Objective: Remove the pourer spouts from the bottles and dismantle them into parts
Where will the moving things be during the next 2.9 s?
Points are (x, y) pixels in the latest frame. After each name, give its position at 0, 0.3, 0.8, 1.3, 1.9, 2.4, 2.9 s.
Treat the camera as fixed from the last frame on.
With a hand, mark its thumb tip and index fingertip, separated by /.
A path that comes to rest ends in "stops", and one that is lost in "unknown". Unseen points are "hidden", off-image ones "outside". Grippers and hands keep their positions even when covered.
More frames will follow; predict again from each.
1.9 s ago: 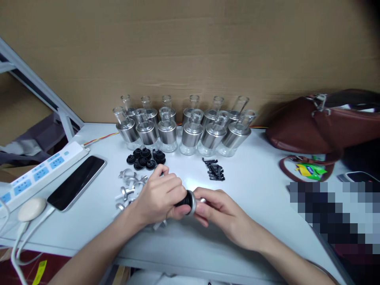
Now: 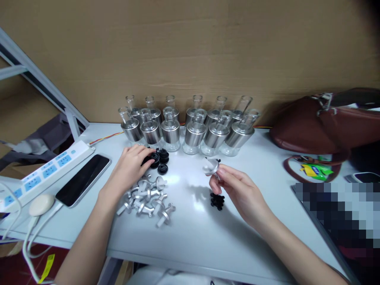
silver metal pourer spout: (211, 168) (197, 176) (170, 197) (168, 198) hidden hidden hidden
left hand: (153, 159)/(155, 153) (153, 158)/(155, 155) (150, 156)/(153, 152) (150, 155)/(154, 154) (151, 152)/(154, 153) (112, 181)/(127, 170) (123, 200)/(133, 175)
right hand: (215, 168)/(217, 186) (201, 185)/(198, 196) (182, 215)/(172, 194) (183, 213)/(172, 203) (186, 212)/(173, 199) (162, 237)/(170, 178) (136, 236)/(147, 183)

